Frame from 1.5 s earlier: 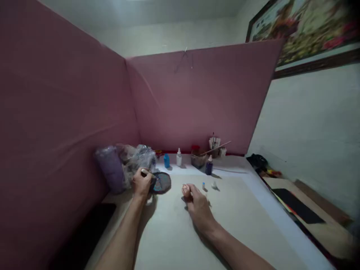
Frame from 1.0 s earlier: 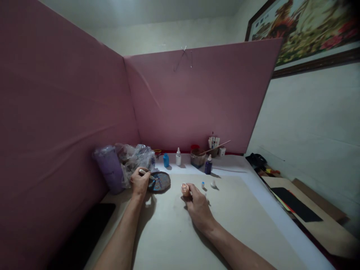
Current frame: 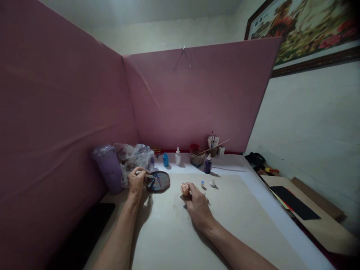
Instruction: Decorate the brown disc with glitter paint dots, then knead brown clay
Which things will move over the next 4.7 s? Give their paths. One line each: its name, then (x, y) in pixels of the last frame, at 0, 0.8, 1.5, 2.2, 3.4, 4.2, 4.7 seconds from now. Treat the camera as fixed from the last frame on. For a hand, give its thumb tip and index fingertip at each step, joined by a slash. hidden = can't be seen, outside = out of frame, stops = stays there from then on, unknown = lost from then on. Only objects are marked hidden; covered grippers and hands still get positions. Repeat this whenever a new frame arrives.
left hand: (145, 174)/(148, 173) (146, 184)/(148, 180) (148, 182)/(147, 180) (144, 182)/(147, 179) stops

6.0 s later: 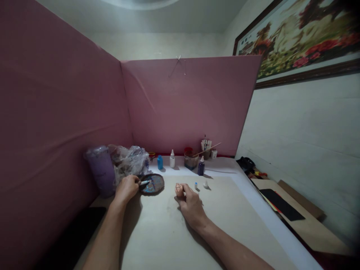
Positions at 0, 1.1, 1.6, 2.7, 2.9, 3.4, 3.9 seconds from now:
peach paint bottle: (179, 191) (179, 190) (179, 191) (179, 191) (177, 193) (175, 195) (168, 219)
white glitter paint pen: (143, 183) (143, 183) (143, 183) (145, 175) (143, 174) stops
right hand: (180, 198)/(178, 194) (180, 199)/(178, 194) (181, 199)/(178, 194) (179, 198)/(177, 193) (175, 200)/(175, 194) (174, 203)/(175, 198) (169, 225)/(168, 222)

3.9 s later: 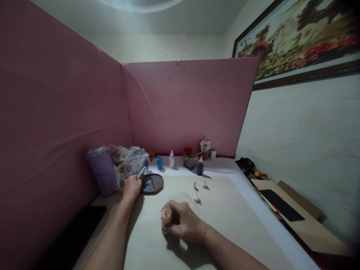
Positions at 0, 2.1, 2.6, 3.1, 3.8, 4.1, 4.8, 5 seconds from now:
brown disc with glitter dots: (152, 184) (152, 184) (152, 184) (158, 186) (183, 207) stops
white glitter paint pen: (141, 173) (140, 174) (139, 174) (145, 174) (161, 178) stops
left hand: (140, 178)/(141, 181) (139, 181)/(141, 180) (140, 181)/(141, 180) (146, 181)/(148, 182) (164, 186)/(164, 190) (162, 183)/(162, 187) stops
right hand: (168, 223)/(167, 220) (158, 168)/(159, 169) (156, 182)/(158, 177) (162, 176)/(163, 177) (192, 203)/(194, 206) (201, 197)/(196, 196) (197, 212)/(195, 211) (198, 212)/(194, 210)

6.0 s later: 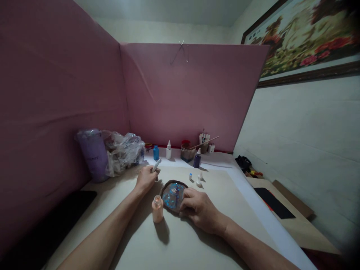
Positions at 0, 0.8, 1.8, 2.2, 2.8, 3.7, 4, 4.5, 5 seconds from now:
white glitter paint pen: (156, 166) (160, 167) (187, 185) (185, 189) (185, 188) (182, 189) (186, 185) stops
left hand: (159, 170)/(157, 176) (163, 164)/(166, 162) (162, 165)/(160, 168) (163, 166)/(161, 168) stops
right hand: (183, 211)/(182, 214) (176, 178)/(174, 180) (194, 185)/(192, 184) (192, 188)/(188, 187) (192, 188)/(189, 189) (190, 189)/(187, 188) (194, 185)/(191, 184) stops

